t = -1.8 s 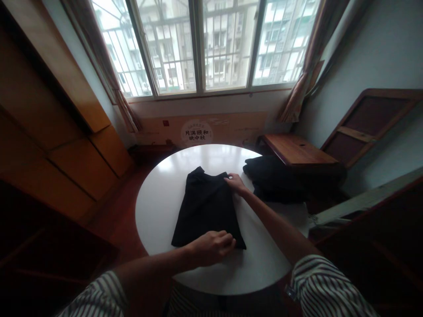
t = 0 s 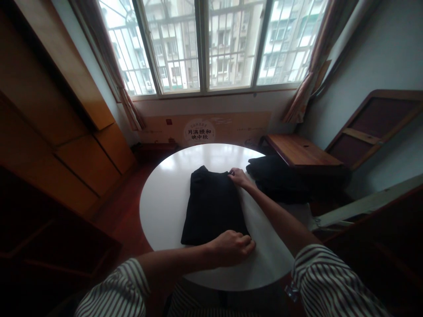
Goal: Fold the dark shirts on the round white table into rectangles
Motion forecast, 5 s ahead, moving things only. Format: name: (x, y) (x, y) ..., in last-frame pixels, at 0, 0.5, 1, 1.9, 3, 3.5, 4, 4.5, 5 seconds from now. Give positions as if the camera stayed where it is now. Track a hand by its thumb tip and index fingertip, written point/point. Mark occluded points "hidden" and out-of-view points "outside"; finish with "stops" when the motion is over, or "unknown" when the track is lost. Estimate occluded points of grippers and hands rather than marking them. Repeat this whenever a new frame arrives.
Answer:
left hand: (248, 251)/(252, 245) (205, 200)/(209, 197) (203, 183)/(205, 175) (201, 181)/(203, 175) (198, 178)/(197, 174) (197, 178)/(198, 175) (197, 186)/(189, 195) (201, 199)/(192, 184) (201, 204)/(199, 185)
right hand: (229, 176)/(228, 175) (214, 209)/(210, 199) (219, 213)/(224, 216) (216, 213)/(213, 214) (229, 181)/(236, 180) (228, 186)/(233, 184) (225, 192)/(234, 196) (228, 188)/(234, 186) (226, 201)/(226, 196)

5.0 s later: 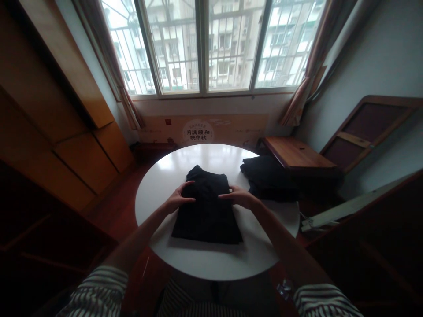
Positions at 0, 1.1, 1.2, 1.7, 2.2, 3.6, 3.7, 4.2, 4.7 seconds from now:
black collared shirt: (207, 206) (209, 198) (209, 195) (205, 191) (205, 194) (207, 207) (206, 206) (202, 208) (201, 209)
left hand: (195, 200)/(194, 182) (196, 190)/(189, 178) (193, 183)/(188, 174) (193, 178)/(186, 168) (195, 178)/(197, 173) (182, 209)/(187, 205) (182, 212)/(188, 204) (201, 187)/(202, 184) (202, 185)/(199, 185)
right hand: (218, 197)/(220, 192) (225, 199)/(229, 183) (226, 195)/(229, 181) (223, 189)/(223, 183) (215, 181)/(214, 178) (207, 240)/(203, 229) (205, 241)/(205, 230) (214, 209)/(211, 200) (214, 204)/(215, 203)

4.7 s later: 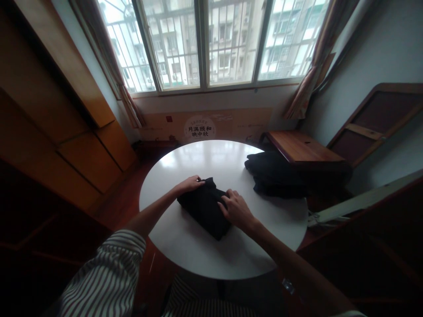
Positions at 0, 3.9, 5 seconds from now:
black collared shirt: (205, 207) (276, 165) (267, 173)
left hand: (205, 182)/(202, 183) (261, 149)/(260, 150) (275, 199)/(278, 186)
right hand: (219, 202)/(219, 201) (289, 159)/(289, 158) (248, 156)/(249, 152)

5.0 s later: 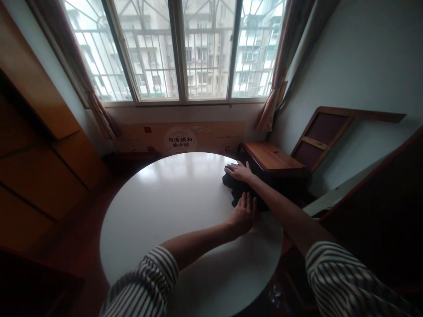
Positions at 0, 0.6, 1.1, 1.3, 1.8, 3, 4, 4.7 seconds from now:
left hand: (254, 212)/(255, 199) (195, 202)/(190, 211) (192, 203)/(193, 193) (195, 215)/(193, 194) (193, 218)/(192, 194) (193, 217)/(192, 194) (188, 202)/(179, 211) (188, 202)/(179, 209)
right hand: (227, 169)/(227, 165) (205, 195)/(207, 200) (206, 201)/(203, 196) (202, 219)/(203, 195) (202, 222)/(203, 195) (201, 220)/(203, 196) (207, 199)/(216, 209) (208, 197)/(219, 205)

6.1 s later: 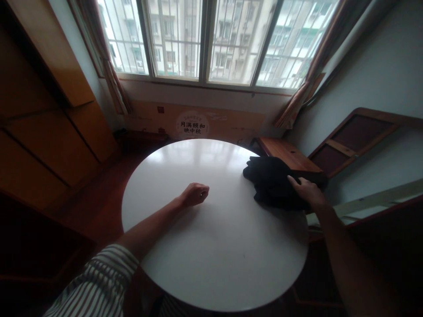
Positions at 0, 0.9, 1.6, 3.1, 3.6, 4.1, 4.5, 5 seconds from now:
black collared shirt: (273, 177) (207, 189) (198, 165) (207, 170) stops
black shirt: (278, 198) (278, 198) (278, 198) (224, 185) (190, 177) (178, 182) (192, 194) (192, 194)
navy blue shirt: hidden hidden hidden (288, 188) (287, 186) (287, 184) (245, 177) (196, 131)
left hand: (204, 193)/(202, 198) (206, 184)/(209, 177) (176, 128)/(175, 127) (203, 158)/(200, 166) (190, 151)/(186, 159) (192, 177)/(189, 183) (210, 194)/(211, 190) (164, 95)/(164, 91)
right hand: (287, 177)/(292, 182) (222, 174)/(221, 181) (228, 181)/(231, 172) (234, 175)/(228, 180) (254, 183)/(264, 181) (262, 177)/(257, 173) (221, 195)/(215, 198) (253, 174)/(262, 168)

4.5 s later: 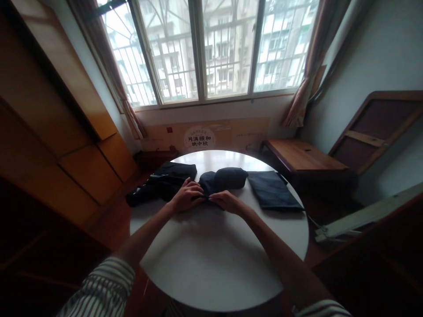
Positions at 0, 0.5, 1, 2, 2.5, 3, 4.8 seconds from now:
black collared shirt: (172, 170) (172, 170) (172, 170) (172, 170) hidden hidden (200, 182)
black shirt: (165, 189) (165, 189) (165, 189) (165, 189) (165, 189) (165, 189) (200, 209)
navy blue shirt: (221, 181) (179, 148) (168, 174) (156, 172) (156, 172) (156, 172) (219, 177)
slate gray shirt: (274, 191) (274, 191) (248, 181) hidden hidden (184, 176) (239, 181)
left hand: (203, 201)/(204, 197) (151, 125)/(152, 122) (191, 189)/(189, 183) unknown
right hand: (210, 201)/(208, 204) (244, 178)/(253, 171) (241, 177)/(240, 177) (242, 173)/(237, 177) (238, 173)/(234, 180) (212, 201)/(214, 185) (218, 193)/(212, 180)

